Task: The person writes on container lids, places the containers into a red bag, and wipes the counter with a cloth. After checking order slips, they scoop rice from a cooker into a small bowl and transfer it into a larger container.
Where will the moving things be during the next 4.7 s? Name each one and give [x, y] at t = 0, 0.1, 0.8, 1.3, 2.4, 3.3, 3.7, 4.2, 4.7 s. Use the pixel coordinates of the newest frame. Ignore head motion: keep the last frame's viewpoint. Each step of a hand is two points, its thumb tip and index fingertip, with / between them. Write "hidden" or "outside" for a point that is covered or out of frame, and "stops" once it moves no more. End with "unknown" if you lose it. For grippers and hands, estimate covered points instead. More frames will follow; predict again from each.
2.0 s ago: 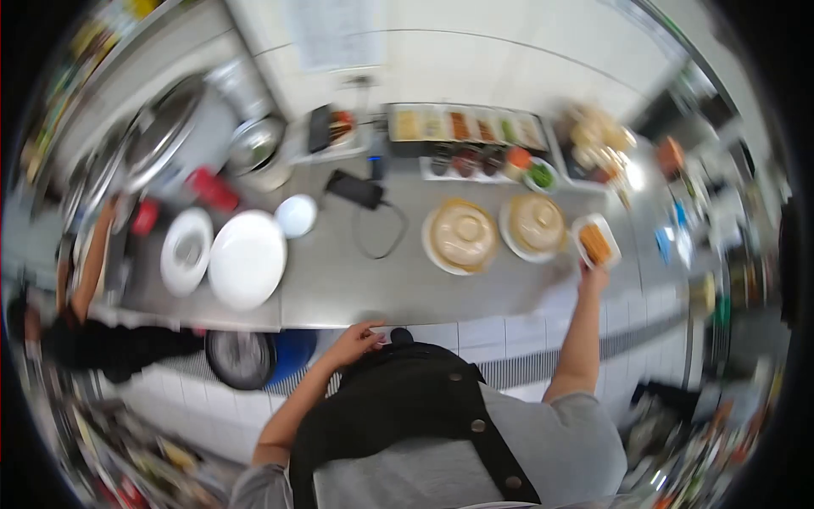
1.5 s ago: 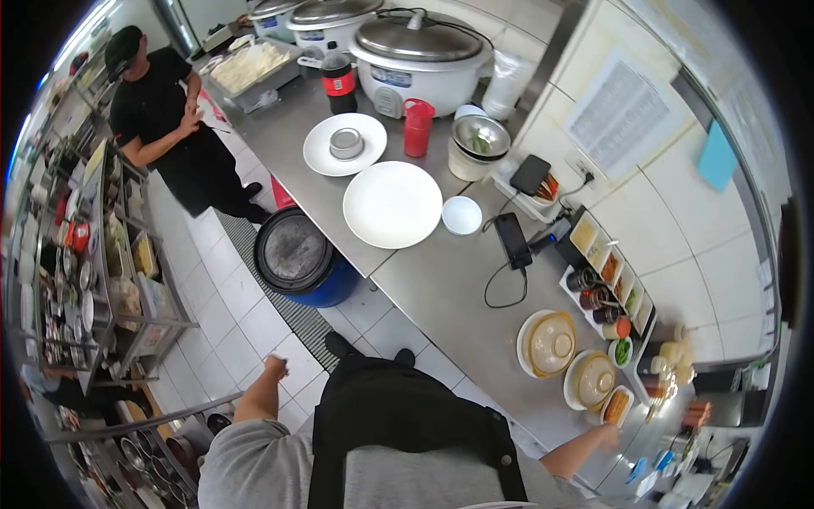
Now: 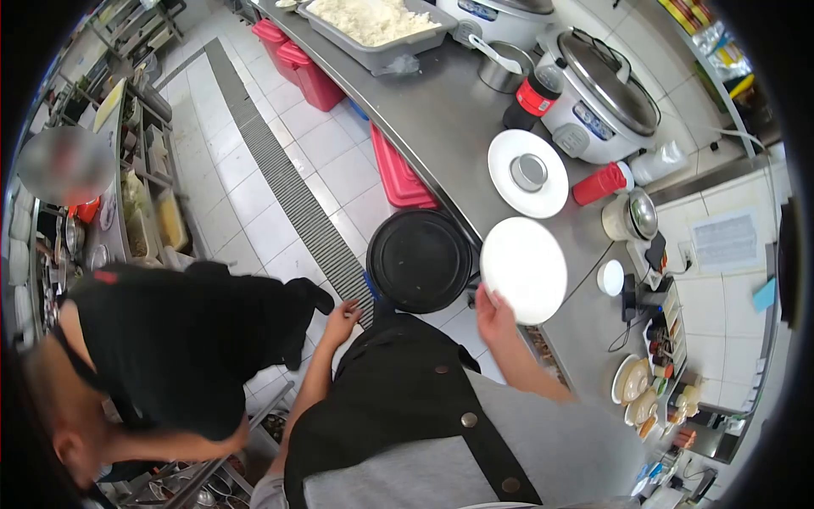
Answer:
large empty white plate: [524, 270] [501, 269] [451, 109] [453, 94] stops
small white bowl: [610, 277] [610, 277] [610, 277] [610, 277] [589, 223] outside outside outside outside
white plastic rice paddle: [499, 57] [499, 57] [499, 57] [499, 57] [499, 57] [504, 36] [507, 26] outside outside
left hand: [359, 314]/[355, 305] [355, 291]/[353, 281] [279, 290]/[281, 290] [236, 166]/[238, 169] [334, 74]/[334, 81] outside/[365, 5] outside/[370, 2] outside outside/[368, 5]
right hand: [495, 292]/[491, 283] [474, 298]/[469, 291] [441, 130]/[438, 131] [438, 137]/[431, 143] [582, 221]/[579, 222] [499, 49]/[502, 54] [506, 24]/[509, 30] outside outside

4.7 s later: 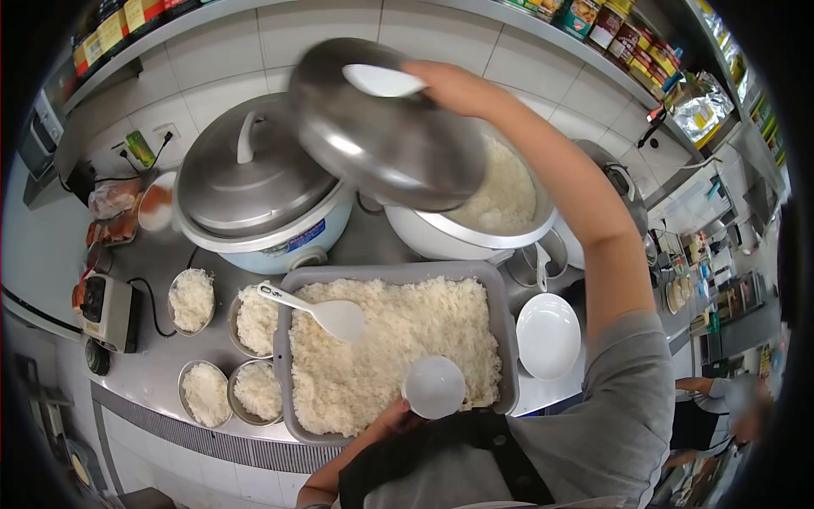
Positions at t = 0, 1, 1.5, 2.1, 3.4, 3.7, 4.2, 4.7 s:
small white bowl: [434, 387] [418, 374] [430, 364] [433, 366] [433, 369] [440, 381] [446, 335] [467, 181]
white plastic rice paddle: [387, 80] [404, 117] [497, 148] [500, 174] [500, 155] [505, 177] [491, 203] [514, 160]
large steel rice cooker lid: [385, 125] [287, 159] stops
left hand: [404, 405]/[442, 375] [378, 397]/[419, 355] [412, 393]/[425, 358] [414, 395]/[432, 367] [414, 398]/[428, 368] [421, 411]/[432, 373] [443, 369]/[416, 312] [479, 204]/[435, 151]
right hand: [419, 85]/[403, 76] [432, 127]/[425, 119] [509, 149]/[507, 152] [505, 178]/[504, 180] [503, 162]/[505, 163] [506, 183]/[504, 182] [501, 206]/[501, 205] [527, 160]/[528, 159]

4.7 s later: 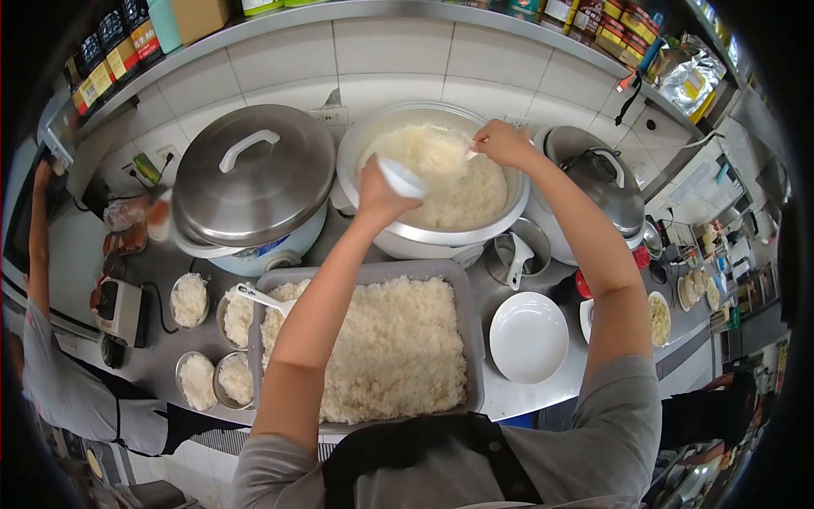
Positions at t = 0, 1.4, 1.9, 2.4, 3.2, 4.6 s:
small white bowl: [401, 179] [355, 239] [361, 279] [359, 261] [407, 150] [389, 181]
white plastic rice paddle: [460, 153] [433, 172] [438, 206] [442, 209] [426, 152] [418, 165]
left hand: [418, 202]/[373, 155] [374, 272]/[342, 210] [381, 312]/[345, 249] [384, 293]/[349, 239] [431, 169]/[382, 136] [406, 205]/[363, 158]
right hand: [475, 151]/[478, 150] [457, 167]/[447, 162] [448, 209]/[448, 202] [452, 210]/[449, 207] [440, 193]/[439, 167] [439, 203]/[435, 187]

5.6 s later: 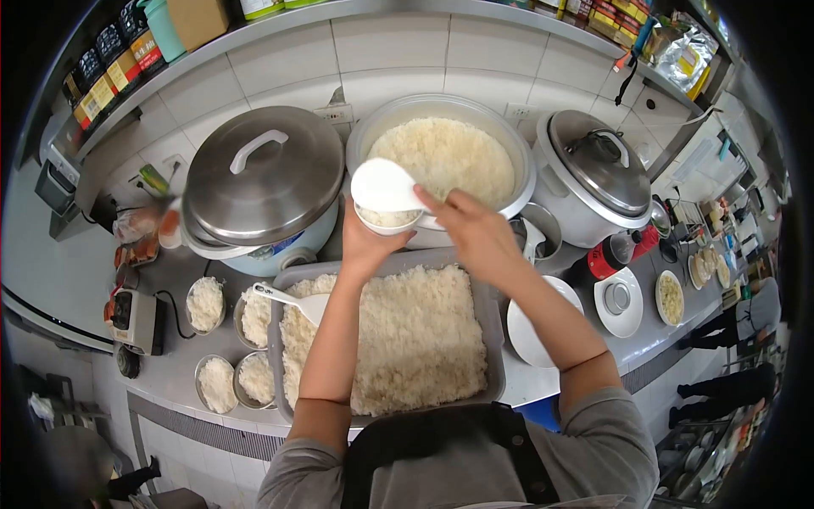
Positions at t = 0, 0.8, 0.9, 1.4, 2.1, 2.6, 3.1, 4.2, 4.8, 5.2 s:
small white bowl: [387, 206] [391, 264] [395, 263] [386, 250] [398, 188] [388, 205] [398, 237] [523, 306] [624, 357] [658, 353]
white plastic rice paddle: [393, 190] [444, 172] [436, 175] [451, 189] [407, 185] [399, 197] [441, 209] [550, 301] [647, 358] [674, 371]
left hand: [413, 232]/[376, 188] [413, 297]/[378, 239] [417, 296]/[381, 239] [411, 278]/[370, 227] [425, 202]/[371, 176] [411, 220]/[363, 182] [420, 258]/[372, 213] [544, 328]/[510, 285] [621, 379]/[626, 338] [637, 336]/[649, 304]
right hand: [452, 231]/[418, 196] [461, 169]/[461, 173] [452, 176]/[454, 180] [466, 185]/[467, 183] [442, 244]/[431, 203] [452, 223]/[434, 198] [467, 255]/[462, 225] [580, 324]/[572, 306] [629, 362]/[618, 354] [662, 363]/[655, 356]

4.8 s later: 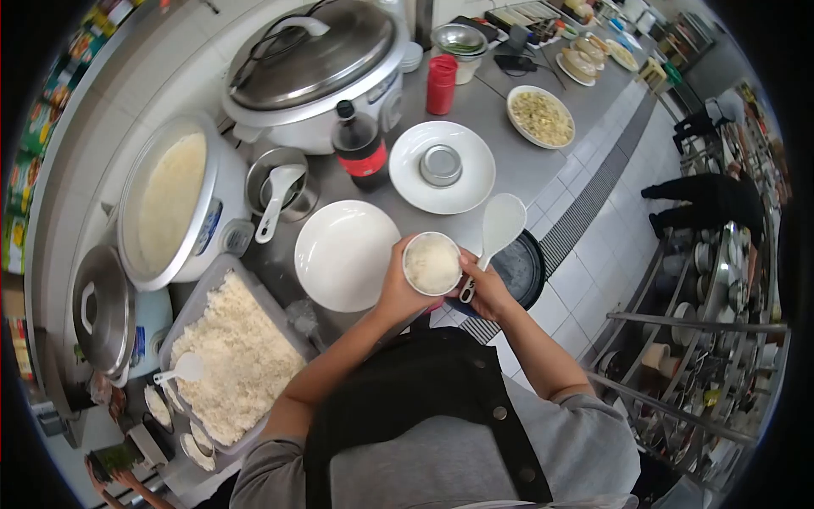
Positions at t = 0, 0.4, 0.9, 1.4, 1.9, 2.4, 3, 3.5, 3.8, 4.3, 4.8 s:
small white bowl: [432, 263] [529, 208] [520, 151] [510, 147] stops
white plastic rice paddle: [497, 233] [580, 215] [559, 168] [571, 165] [423, 159] [423, 157] [308, 231] [137, 226] [167, 158] [190, 156] [201, 162]
small metal rice mold cup: [441, 164] [441, 164] [442, 165] [448, 148] [387, 235] [371, 263] [340, 267] [232, 332] [201, 344] [184, 337] [179, 338]
small metal rice mold cup: hidden hidden hidden [448, 166] [443, 160] [438, 153] [324, 274] [210, 345] [179, 354] [161, 344] [157, 346]
left hand: [449, 291]/[419, 238] [474, 205]/[466, 157] [446, 182]/[447, 171] [445, 159]/[443, 147] [383, 246]/[375, 234] [353, 279]/[353, 267] [313, 290]/[309, 268] [217, 358]/[203, 335] [204, 370]/[177, 345] [177, 362]/[160, 334] [174, 354]/[147, 344]
right hand: [461, 257]/[447, 249] [549, 215]/[538, 208] [535, 160]/[530, 159] [537, 166]/[537, 165] [443, 180]/[452, 162] [446, 163]/[452, 150] [332, 262]/[334, 251] [157, 222]/[158, 217] [166, 147]/[172, 144] [187, 143]/[193, 141] [201, 156]/[202, 149]

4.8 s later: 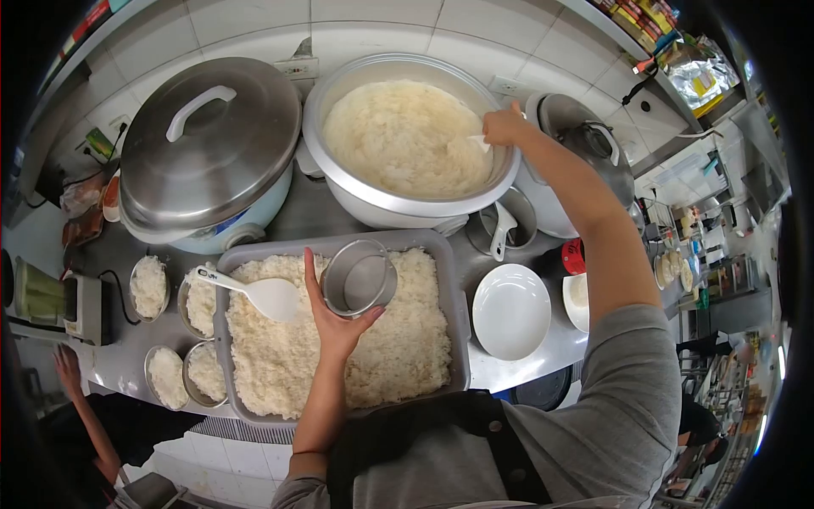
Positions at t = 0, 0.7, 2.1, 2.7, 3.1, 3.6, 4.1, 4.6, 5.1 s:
white plastic rice paddle: [480, 141] [476, 145] [449, 150] [451, 172] [462, 125] [419, 112] [439, 115] [443, 149] [401, 182]
small metal rice mold cup: [359, 279] [353, 196] [349, 189] [362, 187] [375, 172] [389, 102] [394, 143] [398, 175] [391, 183]
small metal rice mold cup: [359, 276] [353, 193] [350, 187] [363, 186] [376, 170] [389, 102] [394, 142] [399, 174] [392, 182]
left hand: [385, 307]/[309, 250] [389, 224]/[298, 154] [390, 209]/[294, 161] [398, 206]/[297, 163] [406, 190]/[313, 136] [427, 129]/[340, 86] [420, 168]/[325, 104] [421, 200]/[333, 125] [414, 208]/[325, 144]
right hand: [490, 141]/[490, 135] [491, 140]/[493, 143] [464, 146]/[467, 142] [459, 174]/[461, 170] [478, 126]/[481, 126] [441, 163]/[441, 126] [486, 168]/[464, 127] [463, 170]/[453, 143] [460, 210]/[439, 177]

